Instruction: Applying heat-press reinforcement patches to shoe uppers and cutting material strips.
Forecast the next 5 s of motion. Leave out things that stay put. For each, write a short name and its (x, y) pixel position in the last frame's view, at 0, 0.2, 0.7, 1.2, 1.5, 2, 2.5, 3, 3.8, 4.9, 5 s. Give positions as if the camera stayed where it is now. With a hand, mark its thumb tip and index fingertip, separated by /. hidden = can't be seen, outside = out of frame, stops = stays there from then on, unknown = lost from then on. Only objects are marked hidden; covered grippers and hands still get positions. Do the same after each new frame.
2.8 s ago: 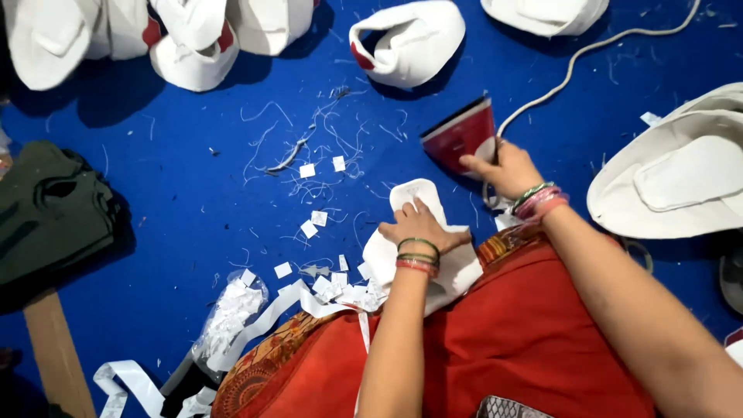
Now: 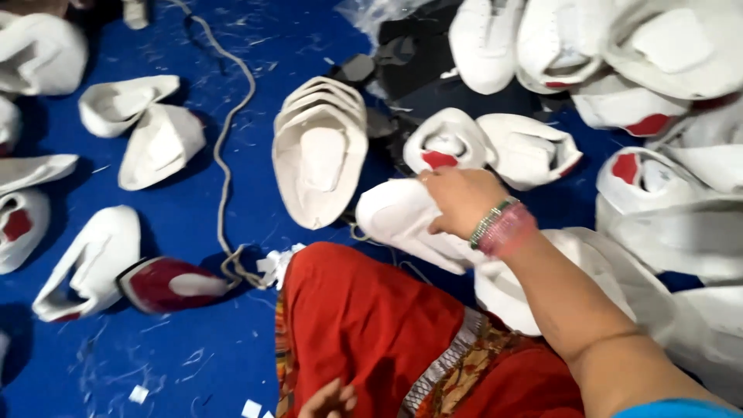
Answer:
red and white electric iron: (172, 286) (172, 286) (172, 286) (172, 286) (172, 286) (172, 286) (172, 286) (172, 286) (95, 355) (158, 375) (156, 372)
white shoe upper: (412, 221) (372, 239) (243, 361) outside (268, 402) (283, 382) (281, 387) (268, 384) (278, 382) (271, 392) (269, 390)
small white square patch: hidden hidden hidden hidden hidden hidden (273, 262) (206, 359) (204, 362) hidden hidden
right hand: (431, 230)/(422, 184) (386, 279)/(379, 267) (264, 326)/(237, 330) (194, 416)/(183, 392) outside (262, 297)/(258, 295) (278, 265)/(276, 264) (205, 355)/(202, 355) (175, 325)/(177, 292) (195, 383)/(190, 351) (193, 383)/(191, 351)

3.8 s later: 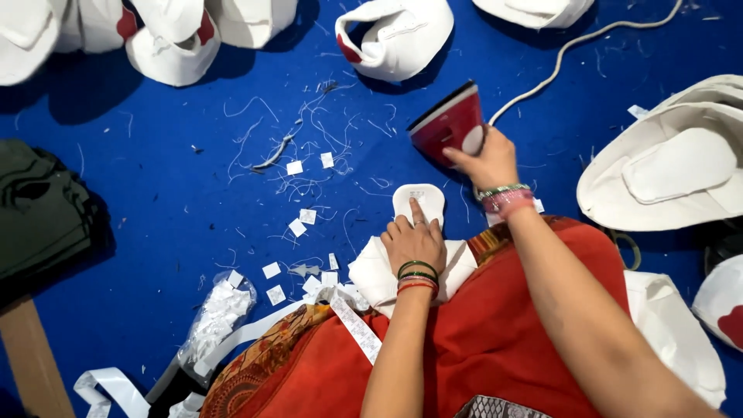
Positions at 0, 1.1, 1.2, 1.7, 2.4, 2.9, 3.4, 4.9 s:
red and white electric iron: (450, 125) (443, 184) (439, 179) (441, 172) (439, 185) (426, 114) (468, 123) (453, 142)
white shoe upper: (413, 258) (408, 262) (409, 260) (411, 259) (411, 261) (410, 259) outside outside
left hand: (435, 221)/(409, 198) (459, 267)/(428, 231) (460, 267)/(429, 228) (460, 265)/(429, 228) (459, 265)/(427, 227) (457, 251)/(411, 205) outside (356, 274)/(360, 260)
right hand: (447, 151)/(472, 128) (403, 202)/(422, 177) (400, 200)/(420, 176) (410, 196)/(425, 171) (405, 201)/(426, 178) (415, 125)/(446, 113) (451, 134)/(479, 124) unknown

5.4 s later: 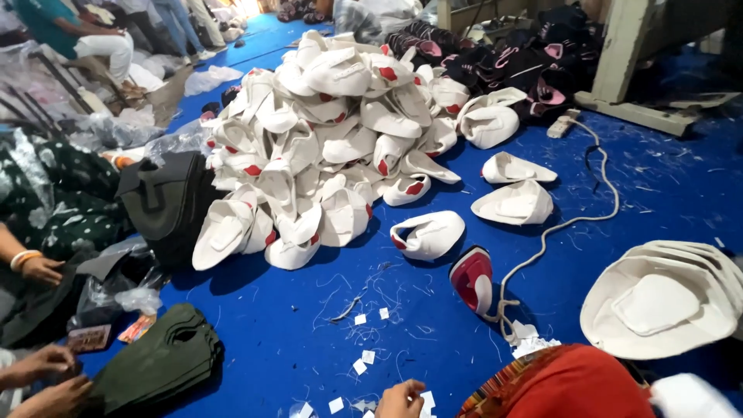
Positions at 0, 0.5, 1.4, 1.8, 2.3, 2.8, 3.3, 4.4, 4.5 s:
white shoe upper: hidden (496, 316) (465, 301) (457, 342) (447, 334) (432, 328) (439, 350) (453, 371) (452, 370)
small white square patch: (360, 319) (360, 319) (360, 319) (360, 319) (360, 319) (360, 315) (368, 314) (432, 325) (428, 325)
left hand: (420, 397)/(422, 385) (499, 368)/(465, 315) (459, 340)/(456, 324) (462, 359)/(461, 363) (435, 326)/(421, 327) (360, 320)/(356, 315) (366, 315)/(360, 311) (430, 328)/(428, 324) (425, 329)/(422, 323)

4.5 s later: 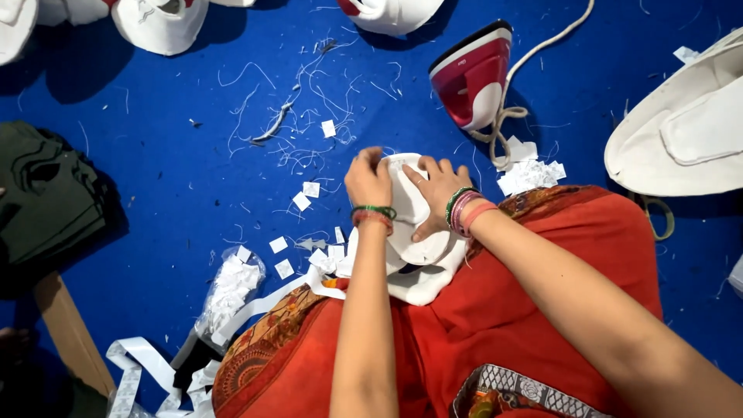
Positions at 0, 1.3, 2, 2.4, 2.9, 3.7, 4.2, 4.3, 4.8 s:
small white square patch: (390, 160) hidden (343, 202) stops
small white square patch: (301, 201) (301, 201) (301, 201) (291, 199) (328, 179) (398, 168) (395, 172) (395, 173) (389, 174)
left hand: (387, 163)/(383, 153) (400, 165)/(402, 155) (276, 209)/(270, 200) (292, 199)/(286, 189) (319, 184)/(323, 163) (392, 169)/(400, 164) (380, 168)/(385, 165) (370, 182)/(374, 173) (384, 213)/(383, 181)
right hand: (420, 245)/(405, 166) (414, 247)/(410, 171) (416, 248)/(411, 166) (416, 246)/(411, 166) (414, 247)/(409, 167) (413, 243)/(410, 177) (416, 246)/(409, 177) (415, 245)/(403, 171) (433, 193)/(451, 164)

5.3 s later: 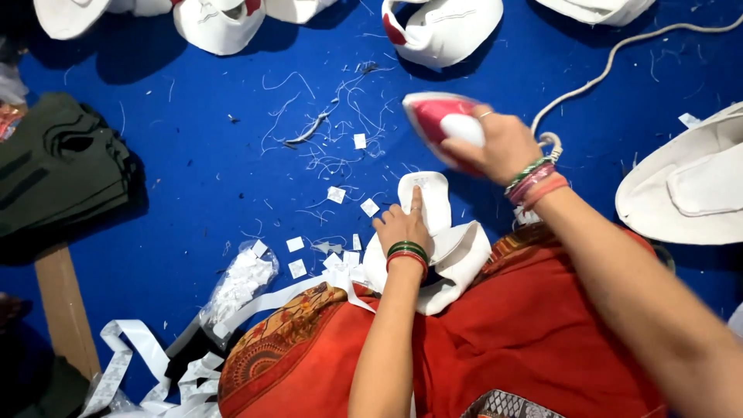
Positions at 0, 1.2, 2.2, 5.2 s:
red and white electric iron: (453, 131) (473, 156) (455, 154) (460, 117)
long white label strip: (354, 297) (354, 297) (354, 297) (382, 356)
left hand: (416, 226)/(414, 187) (492, 253)/(439, 213) (485, 235)/(433, 188) (395, 407)/(400, 391)
right hand: (446, 145)/(471, 118) (435, 188)/(446, 162) (420, 166)/(440, 144) (577, 342)/(571, 335)

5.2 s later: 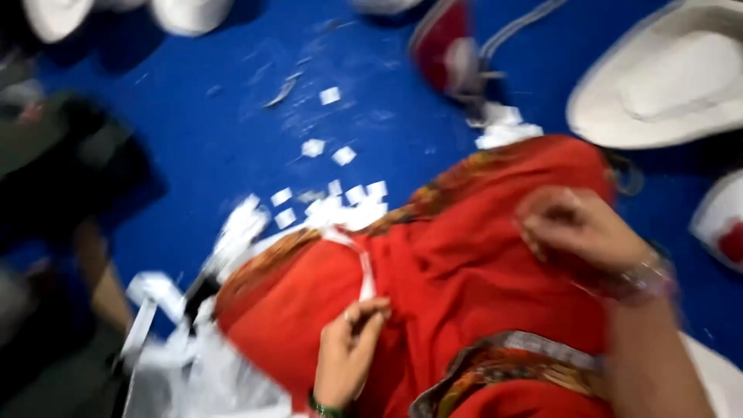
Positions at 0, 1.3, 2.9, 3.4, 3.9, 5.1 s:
long white label strip: (367, 279) (440, 322) (466, 324) (445, 286) (471, 297) (423, 284)
brass-handled scissors: (627, 174) (627, 174) (627, 174) (627, 174) (627, 174) (618, 191)
left hand: (380, 320)/(385, 308) outside/(350, 411) (380, 373)/(394, 345) (422, 315)/(413, 252) (478, 326)/(490, 314) (416, 280)/(419, 271)

